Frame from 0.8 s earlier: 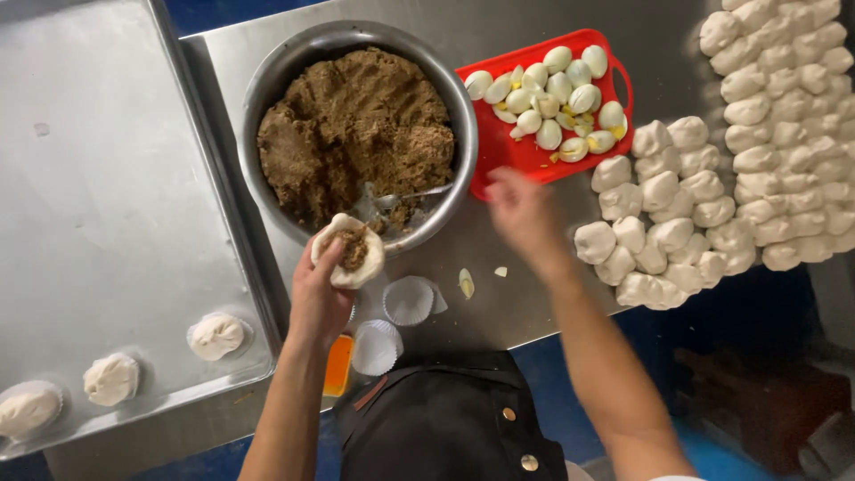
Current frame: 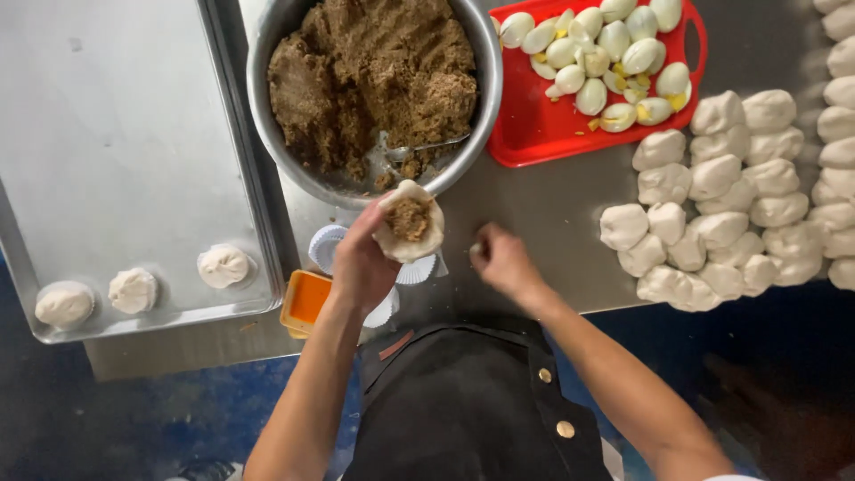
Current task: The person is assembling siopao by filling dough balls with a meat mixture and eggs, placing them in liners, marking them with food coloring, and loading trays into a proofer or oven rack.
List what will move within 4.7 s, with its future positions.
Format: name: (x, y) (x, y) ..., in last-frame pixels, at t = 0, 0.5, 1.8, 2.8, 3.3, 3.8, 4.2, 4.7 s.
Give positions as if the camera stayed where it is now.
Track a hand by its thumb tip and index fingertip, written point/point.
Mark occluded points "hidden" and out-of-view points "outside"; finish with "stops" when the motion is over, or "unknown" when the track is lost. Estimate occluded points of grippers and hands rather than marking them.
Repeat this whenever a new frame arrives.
filled dough bun: (409, 222) (418, 248) (396, 262) (408, 288) (412, 282) (416, 241) (409, 249) (379, 268)
boiled egg wedge: (440, 256) (412, 260) (393, 274) (392, 290) hidden hidden hidden hidden
left hand: (372, 208)/(400, 190) (420, 251)/(428, 212) (394, 273)/(404, 223) (414, 295)/(423, 249) (422, 300)/(438, 250) (368, 224)/(404, 190) (402, 249)/(414, 202) (303, 283)/(361, 225)
right hand: (476, 249)/(481, 235) (441, 272)/(434, 253) (420, 273)/(422, 265) (443, 298)/(444, 269) (415, 307)/(415, 262) (430, 263)/(436, 253) (410, 270)/(415, 228) (413, 264)/(420, 248)

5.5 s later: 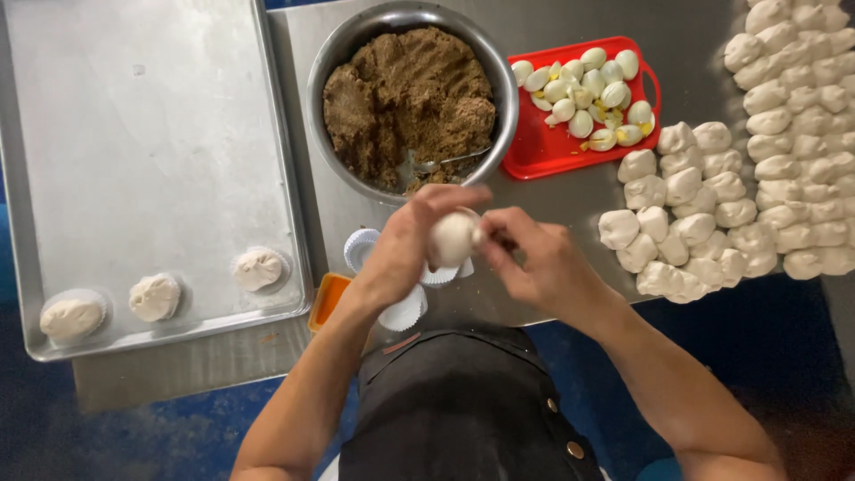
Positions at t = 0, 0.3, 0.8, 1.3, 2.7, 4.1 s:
filled dough bun: (454, 237) (455, 224) (459, 225) (472, 231) (411, 236) (185, 261)
white paper liner: (440, 273) (440, 273) (440, 273) (440, 273) (391, 249) hidden
left hand: (413, 198)/(479, 201) (405, 200)/(463, 193) (421, 213)/(464, 194) (406, 209)/(437, 185) (379, 210)/(423, 208) (120, 269)/(202, 256)
right hand: (482, 245)/(482, 227) (477, 230)/(489, 207) (478, 232)/(480, 219) (463, 252)/(472, 207) (407, 243)/(398, 216) (359, 289)/(345, 264)

